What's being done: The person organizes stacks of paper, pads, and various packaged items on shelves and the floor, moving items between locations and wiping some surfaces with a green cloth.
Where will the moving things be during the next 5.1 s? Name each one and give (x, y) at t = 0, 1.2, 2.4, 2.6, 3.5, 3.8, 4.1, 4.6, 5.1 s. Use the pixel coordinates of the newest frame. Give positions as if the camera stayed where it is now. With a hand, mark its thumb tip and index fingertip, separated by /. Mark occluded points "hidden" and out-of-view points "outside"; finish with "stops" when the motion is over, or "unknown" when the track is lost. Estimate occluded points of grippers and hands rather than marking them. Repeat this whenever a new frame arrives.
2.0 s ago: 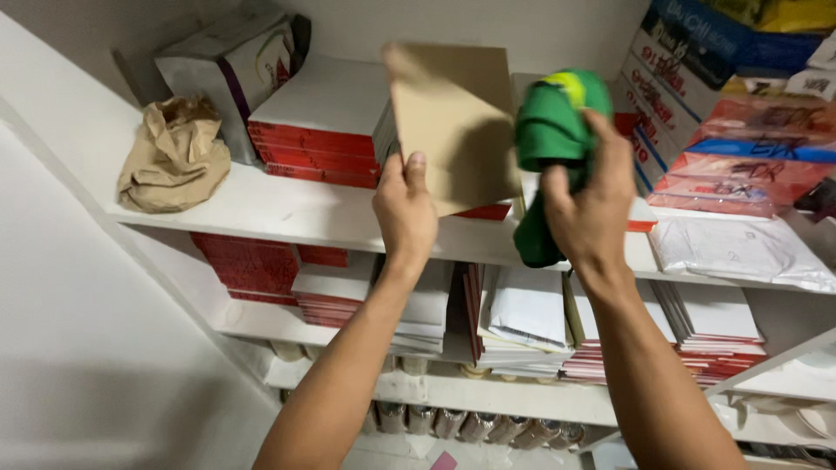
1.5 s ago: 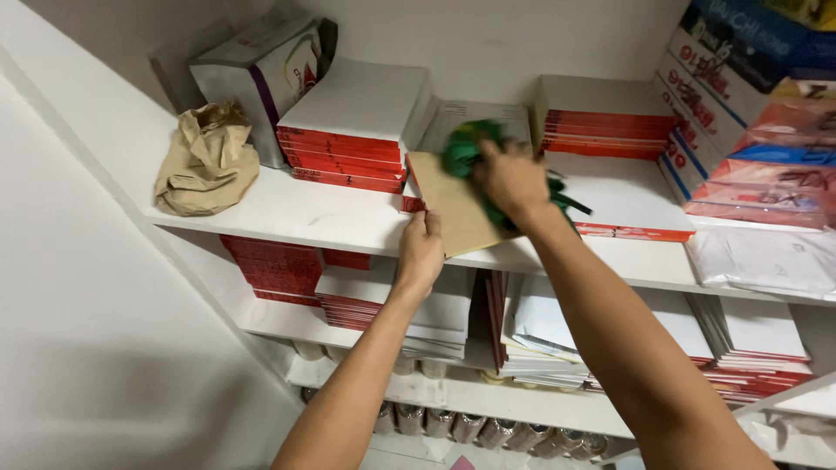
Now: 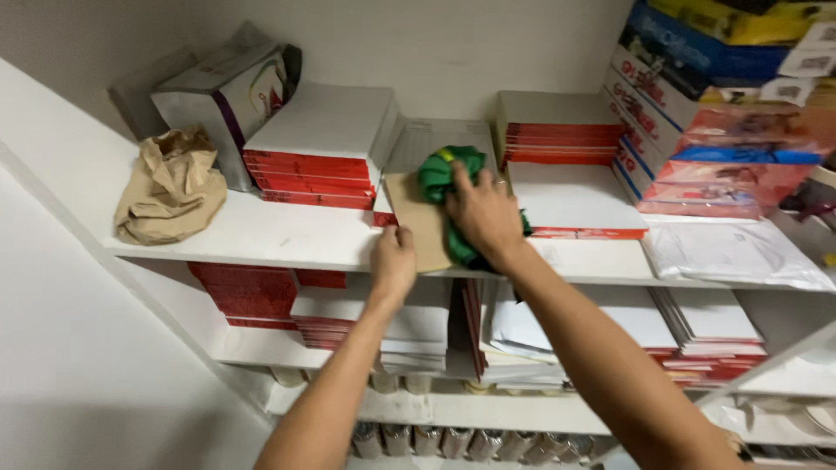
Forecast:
green cloth: (455, 189) (651, 311) outside outside outside outside outside outside outside
paper pad with brown cardboard back: (428, 222) (558, 198) (547, 182) stops
opened yellow and black paper pack: hidden hidden outside outside outside outside outside outside (697, 447)
left hand: (404, 233)/(407, 239) (586, 252)/(575, 222) outside outside outside outside outside outside (707, 440)/(694, 414)
right hand: (452, 209)/(458, 175) (653, 297)/(666, 265) outside outside outside outside outside outside outside

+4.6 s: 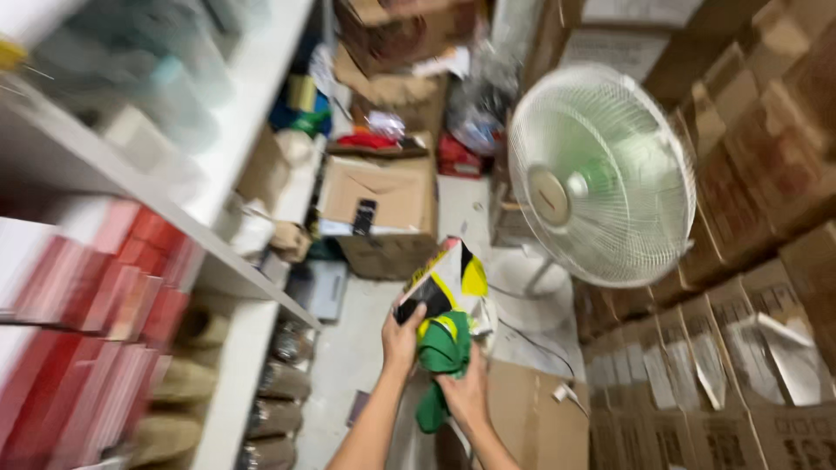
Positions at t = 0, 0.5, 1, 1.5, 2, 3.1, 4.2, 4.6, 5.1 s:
green cloth: (441, 359) (144, 335) outside outside outside outside hidden hidden hidden
opened yellow and black paper pack: (447, 285) outside outside hidden hidden hidden hidden hidden hidden
left hand: (425, 311)/(410, 296) outside unknown
right hand: (437, 373)/(462, 337) (153, 395)/(199, 330) outside outside unknown

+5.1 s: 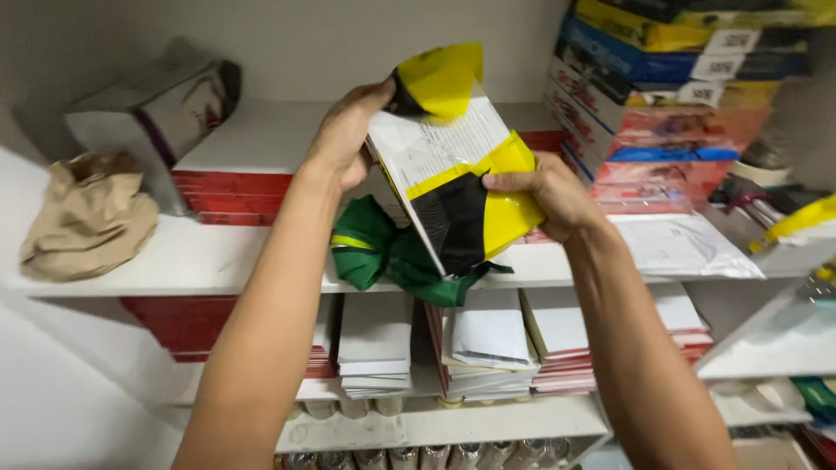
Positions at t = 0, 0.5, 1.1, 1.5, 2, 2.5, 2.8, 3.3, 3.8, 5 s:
opened yellow and black paper pack: (451, 163) (500, 154) (484, 86) (499, 106) (498, 101) (501, 108) (508, 113) hidden hidden hidden
left hand: (396, 93)/(403, 96) (456, 144)/(452, 140) (468, 66)/(442, 68) (460, 97)/(444, 109) (495, 107)/(457, 81) (503, 139)/(498, 107) (505, 142)/(512, 97) (765, 374)/(782, 369) outside outside
right hand: (485, 194)/(480, 180) (534, 162)/(534, 155) (534, 181)/(571, 159) (519, 205)/(547, 174) (522, 207)/(548, 178) (517, 208)/(542, 178) (527, 216)/(542, 184) (706, 436)/(739, 417) outside outside

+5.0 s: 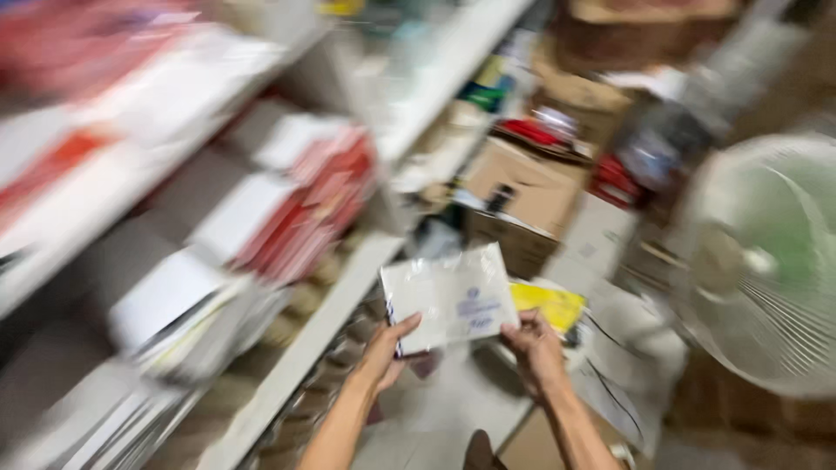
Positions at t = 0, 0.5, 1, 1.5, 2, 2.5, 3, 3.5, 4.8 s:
green cloth: outside outside outside outside outside outside outside outside (45, 211)
clear-wrapped paper pack with blue print: (448, 299) outside outside outside outside outside outside outside outside
left hand: (422, 325)/(425, 311) outside outside outside outside outside outside outside outside
right hand: (506, 335)/(519, 329) (96, 247)/(106, 248) outside outside outside outside outside outside (87, 248)/(12, 182)

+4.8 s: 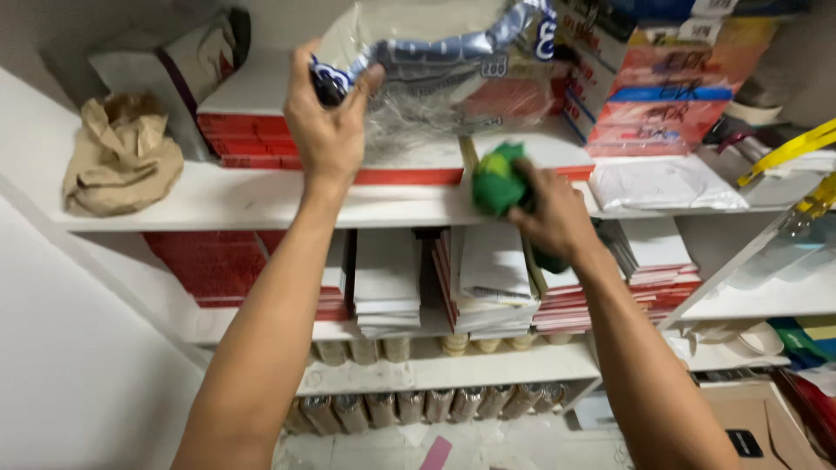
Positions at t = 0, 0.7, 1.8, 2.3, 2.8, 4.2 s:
green cloth: (507, 189) (513, 200) outside stops
clear-wrapped paper pack with blue print: (438, 65) (557, 104) (562, 132) (582, 98) (552, 151) (523, 130)
left hand: (377, 74)/(334, 53) (532, 96)/(512, 66) (509, 143)/(523, 102) (525, 174)/(508, 110) (482, 102)/(520, 107) (492, 130)/(467, 124)
right hand: (513, 224)/(518, 168) (507, 238)/(520, 185) (594, 100)/(564, 155) (595, 91)/(591, 96) (570, 148)/(558, 128) (574, 157)/(580, 128)

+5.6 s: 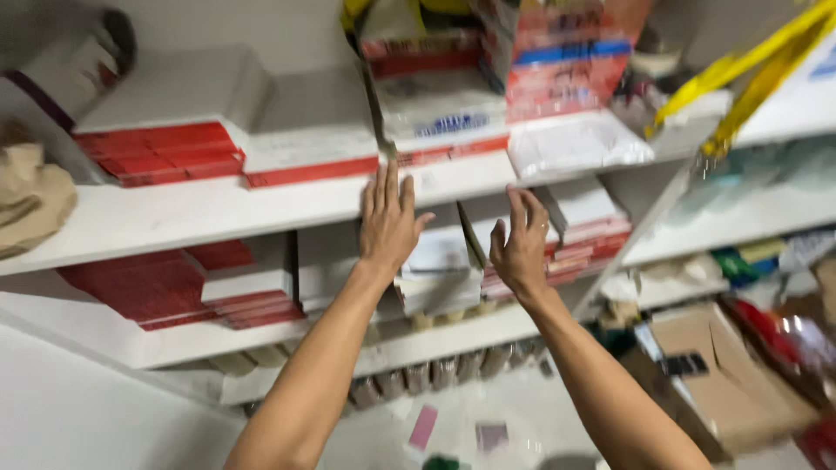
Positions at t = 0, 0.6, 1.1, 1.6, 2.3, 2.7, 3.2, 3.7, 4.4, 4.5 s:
green cloth: (441, 463) (441, 463) (441, 463) outside outside (461, 440) (539, 414) outside outside outside
left hand: (435, 223)/(411, 185) outside outside outside outside (450, 435)/(451, 441) (511, 406)/(515, 417) outside outside outside
right hand: (505, 231)/(511, 193) (495, 445)/(498, 409) (474, 465)/(483, 440) outside/(470, 467) outside (477, 438)/(477, 436) (519, 438)/(541, 435) outside outside outside

